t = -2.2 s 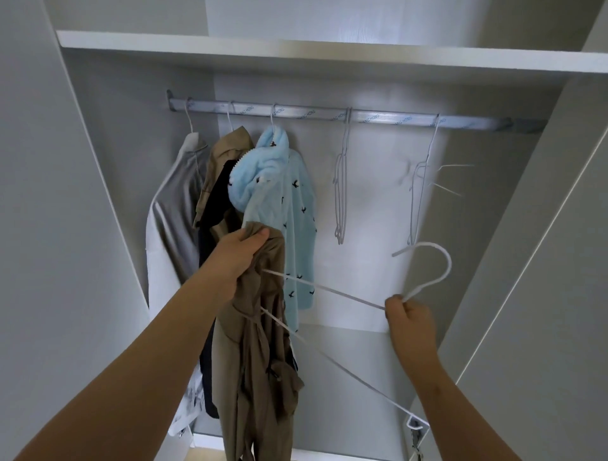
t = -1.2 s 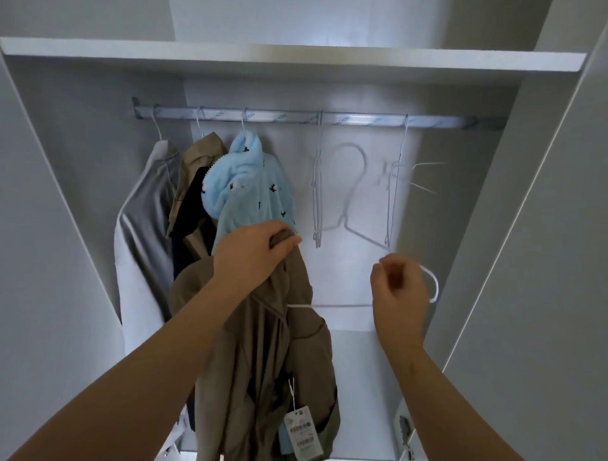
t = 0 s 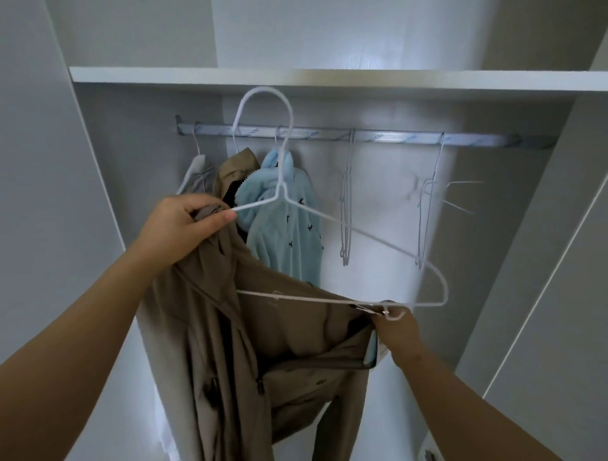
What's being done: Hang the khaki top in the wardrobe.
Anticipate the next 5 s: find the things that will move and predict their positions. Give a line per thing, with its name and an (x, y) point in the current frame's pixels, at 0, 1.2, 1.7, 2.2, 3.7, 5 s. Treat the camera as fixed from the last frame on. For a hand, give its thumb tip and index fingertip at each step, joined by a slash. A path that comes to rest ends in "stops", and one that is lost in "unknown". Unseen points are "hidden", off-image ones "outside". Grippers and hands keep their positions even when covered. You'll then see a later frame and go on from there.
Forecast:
khaki zip top: (252, 352) (268, 364) (269, 354) (271, 365) (304, 384) (289, 384)
white wire hanger: (285, 209) (274, 207) (284, 219) (272, 226) (300, 280) (322, 270)
left hand: (234, 214)/(236, 211) (225, 217)/(221, 218) (238, 230)/(236, 227) (229, 232)/(222, 235) (259, 216)/(264, 206) (300, 269)/(294, 276)
right hand: (373, 311)/(366, 311) (369, 321)/(368, 319) (385, 309)/(373, 305) (395, 301)/(384, 301) (344, 284)/(353, 300) (370, 258)/(366, 256)

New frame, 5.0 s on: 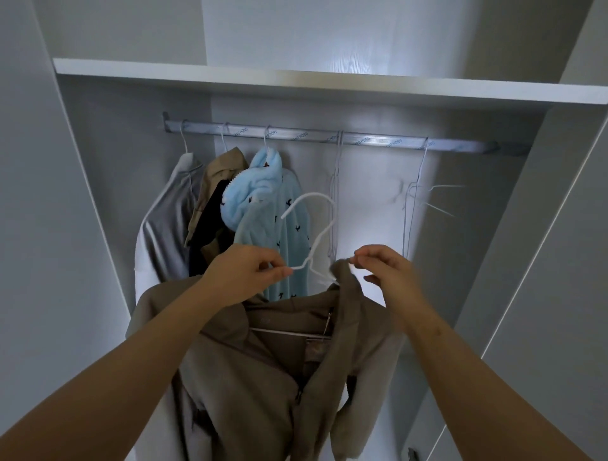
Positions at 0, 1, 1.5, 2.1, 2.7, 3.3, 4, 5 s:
khaki zip top: (275, 380) (307, 387) (298, 379) (302, 380) (334, 385) (322, 314) (292, 240) (296, 270)
white wire hanger: (310, 268) (311, 279) (334, 260) (344, 276) (358, 287) (311, 224) (293, 156) (294, 181)
left hand: (288, 267)/(282, 274) (274, 219)/(279, 220) (299, 261)/(285, 273) (306, 265)/(292, 274) (287, 260)/(287, 265) (262, 208)/(265, 208) (269, 188)/(272, 178) (300, 213)/(300, 194)
right hand: (356, 256)/(353, 254) (355, 273)/(362, 304) (402, 246)/(393, 270) (345, 257)/(358, 298) (363, 294)/(367, 313) (313, 228)/(310, 237) (296, 168)/(290, 168) (317, 214)/(337, 210)

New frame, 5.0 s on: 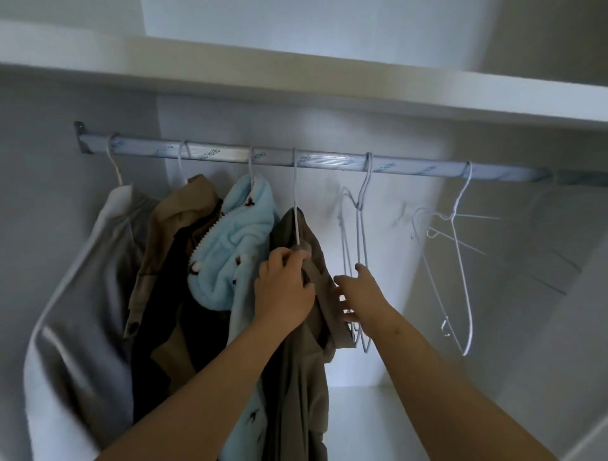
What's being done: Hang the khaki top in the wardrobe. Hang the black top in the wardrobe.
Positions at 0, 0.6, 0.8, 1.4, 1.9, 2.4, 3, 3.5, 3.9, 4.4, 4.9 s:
khaki zip top: (302, 352) (304, 365) (304, 365) (304, 365) hidden hidden hidden hidden hidden hidden hidden
left hand: (310, 278)/(306, 248) (370, 375)/(369, 357) outside outside unknown
right hand: (334, 276)/(354, 262) (393, 378)/(386, 370) outside outside unknown

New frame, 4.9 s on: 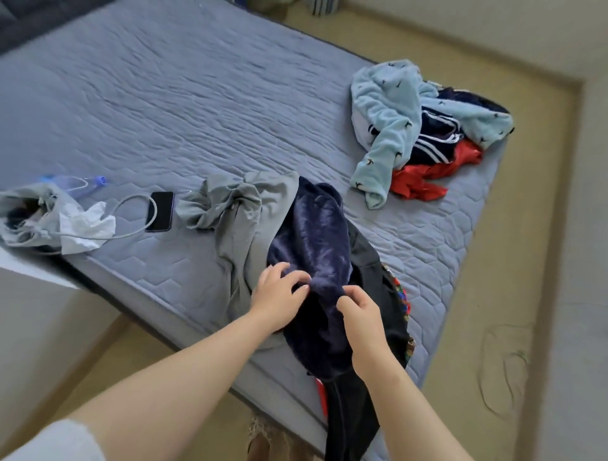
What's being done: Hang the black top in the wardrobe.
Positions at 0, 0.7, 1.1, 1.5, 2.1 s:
black velvet top: (315, 271) (297, 237) (271, 159) (198, 351) outside
left hand: (304, 283)/(309, 275) (252, 41)/(270, 38) unknown
right hand: (336, 305)/(325, 299) (372, 117)/(372, 94) unknown

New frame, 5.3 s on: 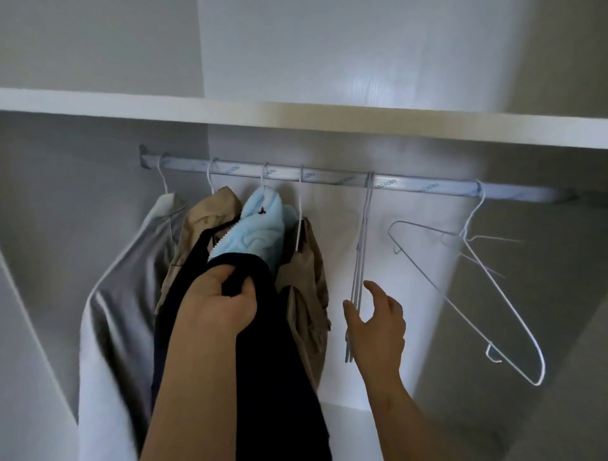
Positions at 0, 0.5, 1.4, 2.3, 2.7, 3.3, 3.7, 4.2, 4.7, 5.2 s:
black velvet top: (271, 371) (288, 341) (290, 351) outside outside outside outside outside outside outside
white wire hanger: (359, 261) (364, 244) (379, 223) (338, 383) (361, 400) outside outside outside outside outside
left hand: (242, 271)/(237, 268) (266, 260)/(248, 247) (262, 262)/(244, 252) (156, 375)/(180, 353) (158, 402)/(135, 445) (165, 438)/(195, 403) (219, 371)/(219, 347) (212, 300)/(202, 287) (247, 368)/(239, 351) outside/(299, 454)
right hand: (346, 296)/(367, 276) (368, 299)/(369, 275) (403, 278)/(401, 267) outside outside outside outside outside outside outside

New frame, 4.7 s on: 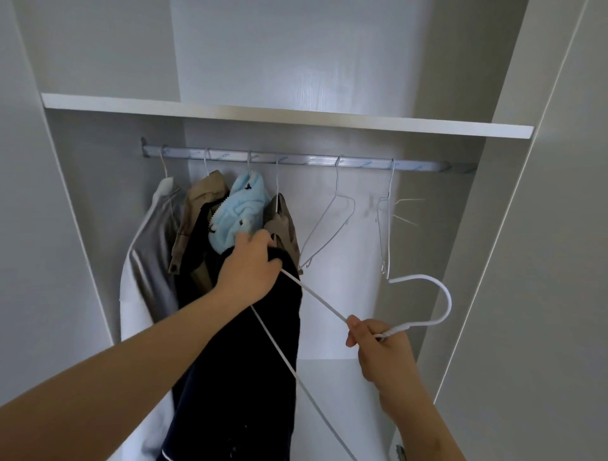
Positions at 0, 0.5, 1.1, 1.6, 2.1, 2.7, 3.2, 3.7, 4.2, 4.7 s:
black velvet top: (242, 371) (268, 374) (272, 360) (240, 346) (236, 364) (261, 383) (279, 383) (274, 392) (273, 389) (299, 412)
white wire hanger: (337, 328) (353, 318) (351, 241) (275, 206) (266, 254) (302, 286) (321, 291) (308, 304) (293, 271) (326, 291)
left hand: (277, 253)/(271, 246) (315, 290)/(312, 278) (302, 244)/(289, 238) (225, 215)/(214, 212) (210, 256)/(189, 261) (259, 290)/(242, 292) (270, 300)/(255, 299) (298, 316)/(289, 310) (280, 273)/(261, 289) (310, 289)/(298, 307)
right hand: (348, 314)/(345, 349) (355, 300)/(344, 327) (309, 301)/(303, 294) (333, 349)/(353, 359) (359, 340)/(349, 323) (340, 331)/(318, 332) (323, 310)/(328, 291) (321, 314)/(330, 306) (384, 323)/(380, 310) (346, 302)/(343, 307)

